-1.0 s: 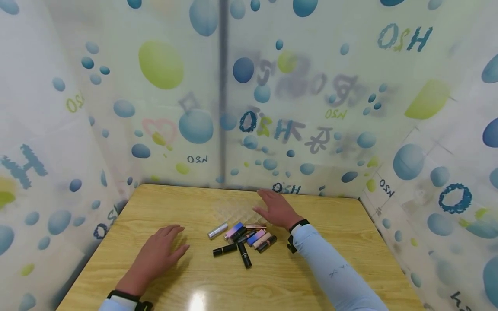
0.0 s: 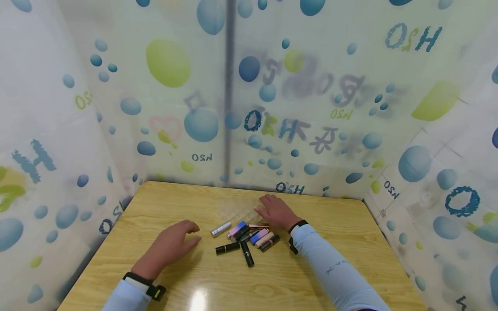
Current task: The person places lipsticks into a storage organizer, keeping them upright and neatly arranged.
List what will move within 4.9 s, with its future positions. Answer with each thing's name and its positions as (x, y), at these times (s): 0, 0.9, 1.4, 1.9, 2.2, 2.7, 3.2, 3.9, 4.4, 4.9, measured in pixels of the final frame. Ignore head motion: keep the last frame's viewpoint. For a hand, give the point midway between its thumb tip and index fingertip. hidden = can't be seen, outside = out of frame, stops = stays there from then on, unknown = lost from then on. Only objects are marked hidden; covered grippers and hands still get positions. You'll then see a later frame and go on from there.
silver lipstick tube: (221, 229) (223, 226) (221, 223) (215, 201) (217, 194) (221, 196) (221, 201) (222, 206) stops
left hand: (195, 236) (219, 228) (219, 226) (214, 203) (215, 193) (218, 194) (218, 201) (219, 203) (219, 201) (214, 201)

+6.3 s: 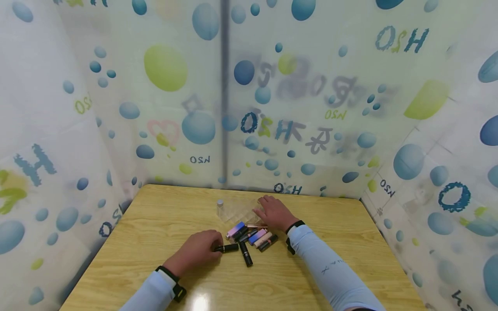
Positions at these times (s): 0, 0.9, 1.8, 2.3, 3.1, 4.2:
black lipstick with thin gold band: (227, 248) (224, 235) (226, 192) (227, 196) (227, 202) (227, 204)
left hand: (217, 252) (221, 230) (224, 187) (225, 192) (224, 200) (222, 204)

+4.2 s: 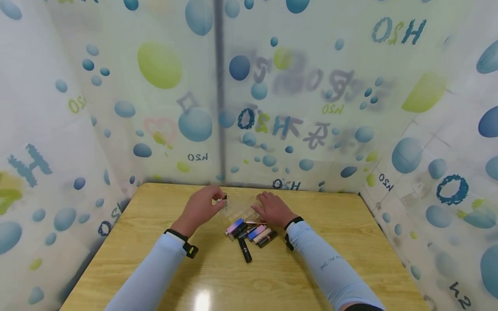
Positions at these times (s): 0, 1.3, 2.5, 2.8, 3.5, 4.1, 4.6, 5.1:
pink and blue gradient lipstick: (235, 226) (235, 225) (231, 218) (230, 210) (228, 197) (230, 203) stops
left hand: (220, 202) (225, 230) (224, 219) (225, 207) (226, 193) (226, 199) stops

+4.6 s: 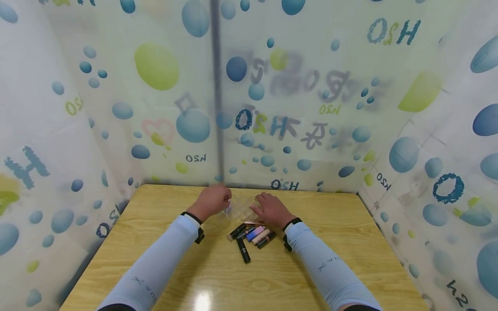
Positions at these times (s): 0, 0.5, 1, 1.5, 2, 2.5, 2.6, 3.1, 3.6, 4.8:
black lipstick with gold end: (237, 232) (237, 232) (237, 232) (237, 232) (237, 232) (237, 231) (237, 231) (238, 230) (233, 224) (222, 201)
left hand: (224, 203) (224, 201) (223, 200) (227, 218) (231, 234) (228, 237) (228, 238) (228, 235) (228, 222) (218, 196)

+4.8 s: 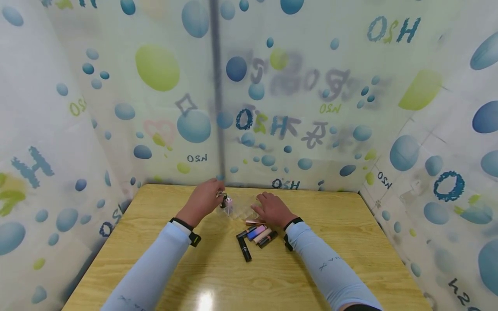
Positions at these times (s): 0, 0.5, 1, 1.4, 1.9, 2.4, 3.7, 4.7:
left hand: (219, 195) (220, 197) (221, 203) (223, 205) (223, 205) (223, 203) (247, 260) (250, 257)

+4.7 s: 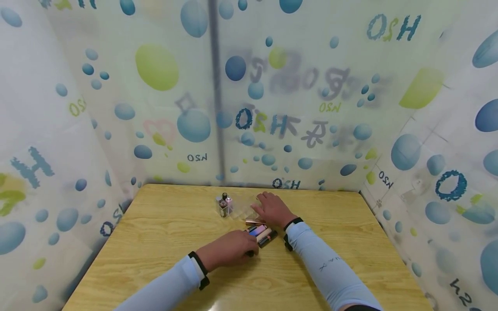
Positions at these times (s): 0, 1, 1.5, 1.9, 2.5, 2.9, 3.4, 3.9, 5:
black lipstick with white logo: (250, 253) (236, 192) (233, 191) (234, 197) (234, 200) stops
left hand: (249, 257) (234, 188) (231, 188) (231, 193) (232, 197) (232, 198) (232, 198) (240, 212) (245, 231)

